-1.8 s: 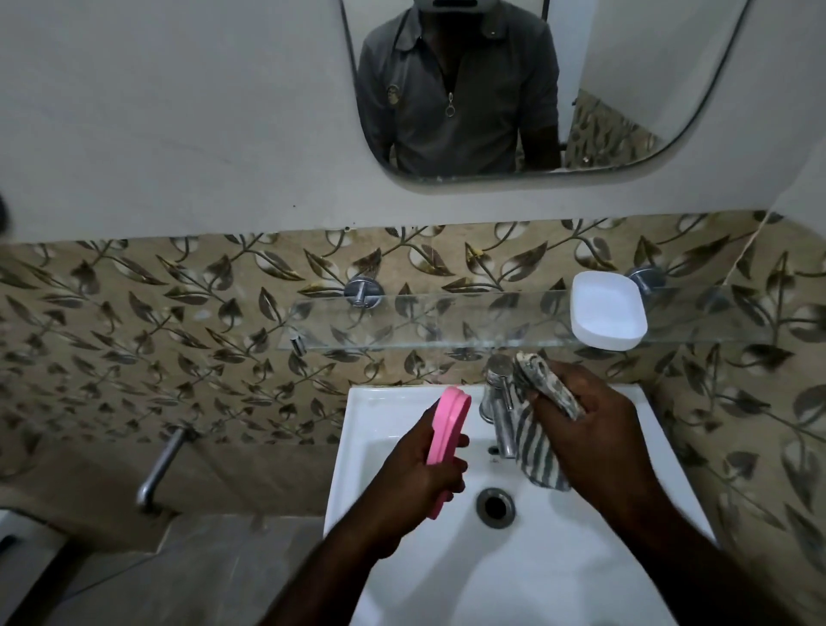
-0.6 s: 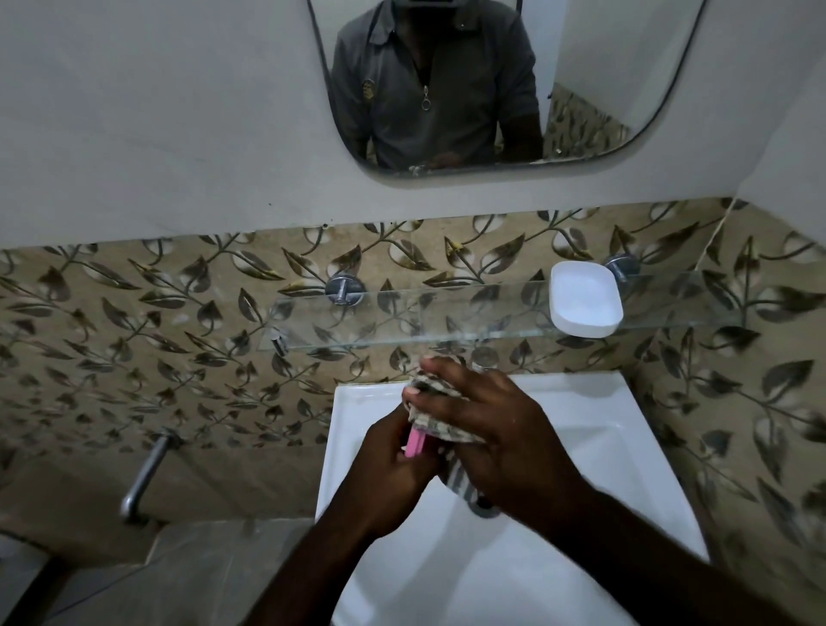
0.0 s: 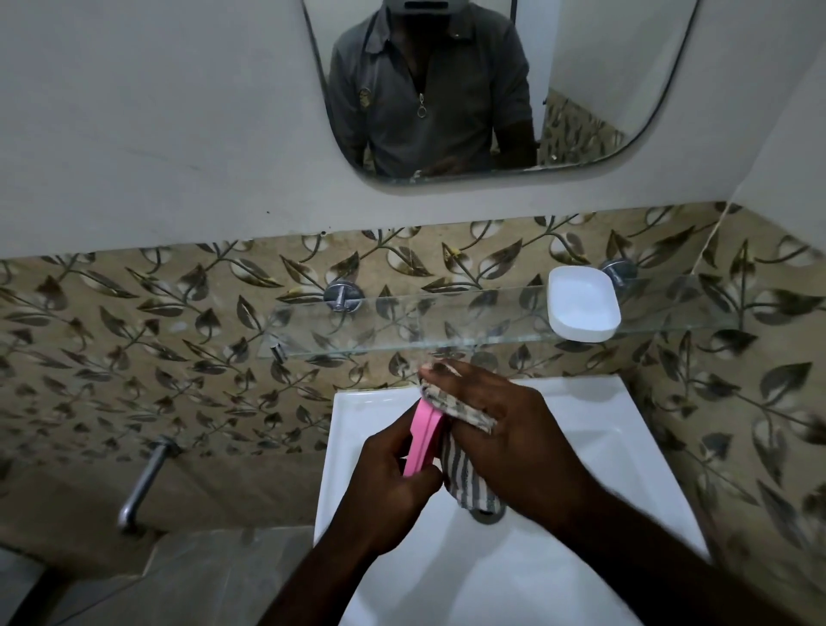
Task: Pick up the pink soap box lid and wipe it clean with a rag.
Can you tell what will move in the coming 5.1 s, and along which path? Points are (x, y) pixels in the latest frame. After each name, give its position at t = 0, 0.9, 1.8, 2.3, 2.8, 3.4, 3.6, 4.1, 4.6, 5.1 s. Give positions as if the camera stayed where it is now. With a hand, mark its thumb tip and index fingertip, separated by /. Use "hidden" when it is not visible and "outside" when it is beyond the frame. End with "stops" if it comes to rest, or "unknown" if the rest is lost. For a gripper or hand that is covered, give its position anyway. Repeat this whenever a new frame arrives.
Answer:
pink slotted soap box lid: (423, 436) (455, 400) (430, 418) (423, 407) (404, 396) (423, 380) (410, 378) (425, 382) (410, 404) (424, 392)
striped rag: (465, 452) (436, 422) (489, 420) (473, 436) (456, 452) (478, 413) (475, 425) (480, 406) (486, 463) (433, 433)
left hand: (435, 470)/(460, 450) (439, 433)/(448, 442) (439, 432)/(443, 418) (437, 406)/(445, 422) (427, 390)/(415, 382) (417, 387)/(425, 377) (407, 376)/(386, 366) (416, 392)/(442, 378) (401, 351)/(425, 358) (401, 342)/(427, 328)
right hand: (448, 404)/(417, 367) (451, 425)/(411, 391) (476, 373)/(463, 343) (456, 376)/(444, 349) (432, 391)/(418, 377) (470, 357)/(460, 337) (460, 373)/(452, 352) (467, 376)/(453, 333) (461, 438)/(454, 388) (431, 452)/(408, 400)

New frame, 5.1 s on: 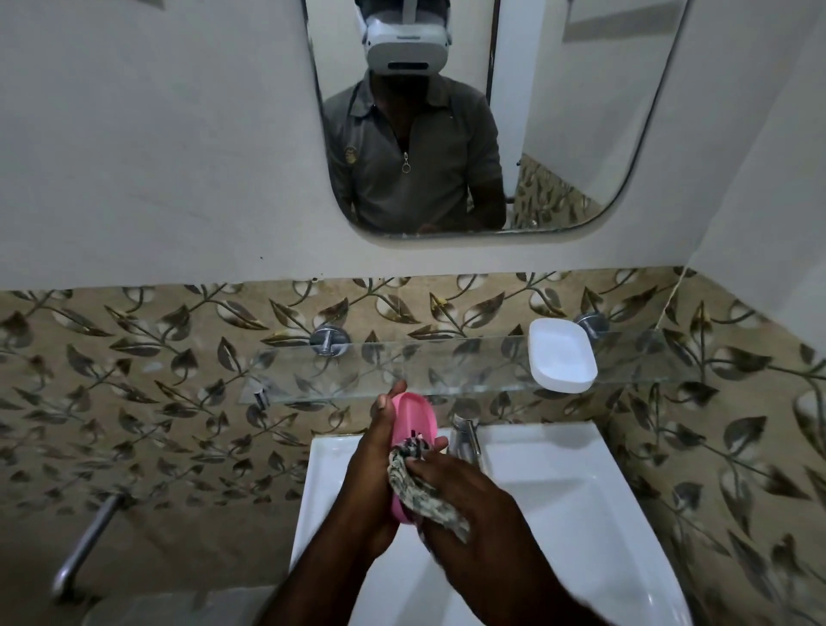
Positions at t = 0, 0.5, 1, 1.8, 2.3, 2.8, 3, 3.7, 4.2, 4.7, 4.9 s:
pink slotted soap box lid: (413, 445) (419, 481) (426, 487) (423, 463) (419, 463) (411, 436) (393, 423) (388, 407) (404, 390) (416, 435) (430, 445)
striped rag: (423, 490) (408, 497) (439, 456) (452, 437) (453, 451) (454, 442) (448, 509) (418, 533) (423, 490) (467, 465) (452, 460)
left hand: (391, 395)/(416, 380) (397, 418)/(435, 405) (412, 414)/(443, 397) (410, 399)/(425, 378) (418, 417)/(420, 382) (401, 390)/(416, 363) (383, 381)/(391, 359) (358, 380)/(414, 387) (381, 375)/(435, 398) (375, 383)/(448, 403) (411, 386)/(472, 404)
right hand: (422, 511)/(400, 455) (428, 503)/(392, 469) (441, 445)/(421, 416) (428, 404)/(436, 401) (427, 403)/(445, 412) (428, 397)/(423, 378) (420, 455)/(418, 463) (385, 475)/(384, 477) (399, 433)/(394, 430) (447, 430)/(443, 417) (442, 432)/(428, 408)

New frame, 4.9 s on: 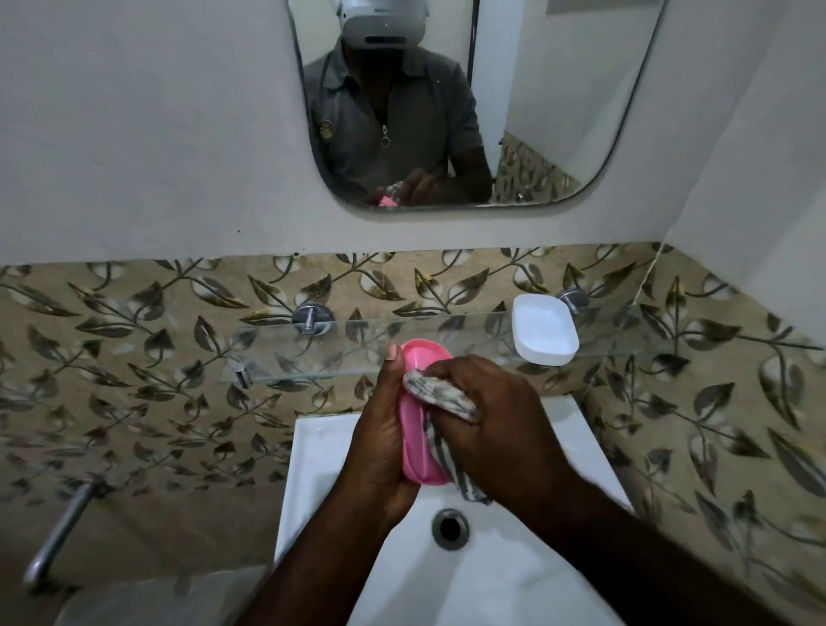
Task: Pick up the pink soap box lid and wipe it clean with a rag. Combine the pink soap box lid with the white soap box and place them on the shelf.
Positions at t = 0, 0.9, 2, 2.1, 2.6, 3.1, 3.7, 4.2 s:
pink slotted soap box lid: (421, 413) (436, 422) (325, 415) (297, 423) (274, 442) (358, 418) (404, 394) (404, 391)
striped rag: (445, 423) (458, 387) (375, 347) (339, 353) (261, 358) (437, 364) (460, 347) (460, 347)
white soap box with floral print: (545, 329) (545, 329) (545, 329) (545, 329) (545, 329) (545, 329) (536, 315) (506, 339)
left hand: (401, 356)/(462, 373) (434, 362)/(444, 370) (297, 365)/(319, 371) (265, 377)/(287, 375) (231, 399)/(268, 383) (331, 381)/(374, 381) (375, 355)/(410, 361) (377, 352)/(426, 362)
right hand: (432, 399)/(419, 376) (444, 407)/(429, 358) (365, 343)/(396, 315) (331, 351)/(353, 321) (266, 373)/(250, 348) (435, 337)/(440, 313) (493, 324)/(531, 293) (508, 312)/(478, 303)

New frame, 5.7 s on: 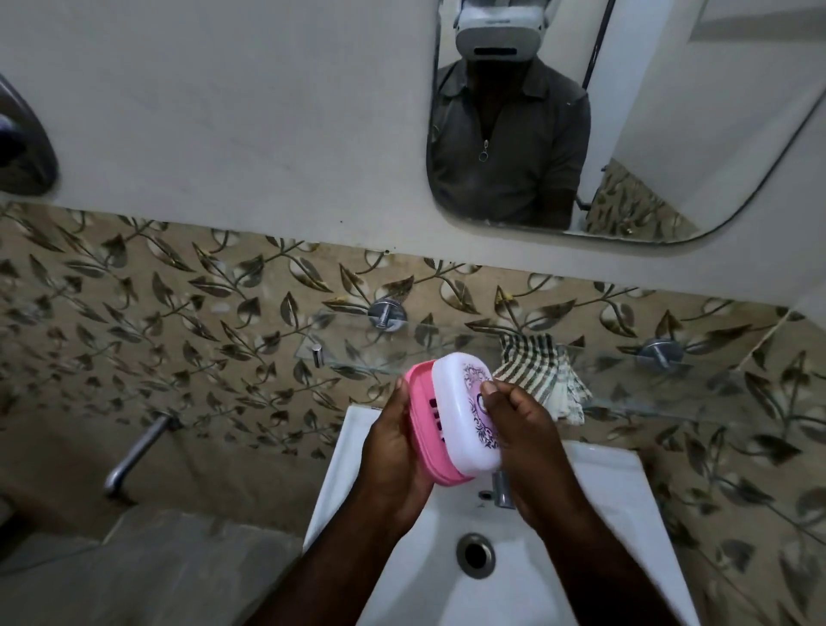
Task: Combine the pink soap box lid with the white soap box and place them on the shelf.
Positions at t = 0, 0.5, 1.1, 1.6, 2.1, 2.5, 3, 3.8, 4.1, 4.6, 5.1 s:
pink slotted soap box lid: (430, 425) (423, 427) (383, 350) (397, 363) (410, 374) (415, 367) stops
striped rag: (542, 377) (542, 377) (542, 377) (542, 377) (542, 377) (542, 377) (546, 376) (698, 525) (689, 517) (719, 557) (659, 532)
white soap box with floral print: (467, 413) (446, 414) (414, 359) (413, 333) stops
left hand: (408, 381)/(452, 380) (419, 382)/(448, 373) (397, 323)/(397, 319) (399, 329)/(389, 320) (390, 332)/(394, 323) (408, 323)/(416, 318) (516, 368)/(522, 367) (699, 528)/(674, 492) (692, 560)/(673, 540) (683, 522)/(694, 549) (608, 519)/(604, 481)
right hand: (480, 385)/(473, 381) (428, 414)/(459, 362) (393, 408)/(411, 341) (401, 371)/(419, 339) (384, 371)/(405, 338) (459, 345)/(489, 306) (534, 406)/(531, 352) (703, 493)/(662, 475) (704, 514)/(651, 494) (682, 525)/(656, 511) (665, 529)/(661, 514)

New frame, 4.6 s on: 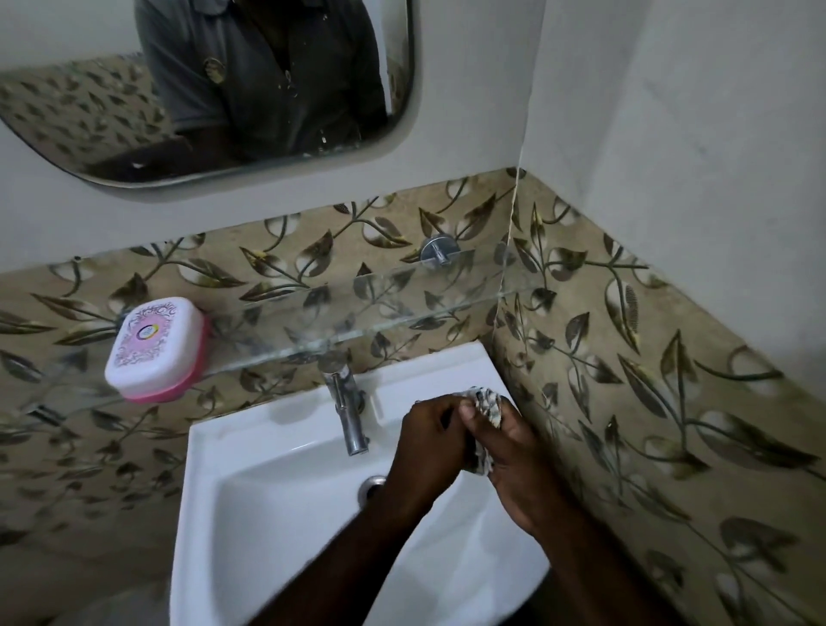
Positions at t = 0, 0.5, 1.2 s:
striped rag: (480, 426) (476, 409) (463, 363)
left hand: (470, 402)/(484, 420) (445, 418)/(436, 386) (445, 414)/(448, 372)
right hand: (469, 406)/(457, 399) (495, 401)/(491, 390) (478, 414)/(479, 386)

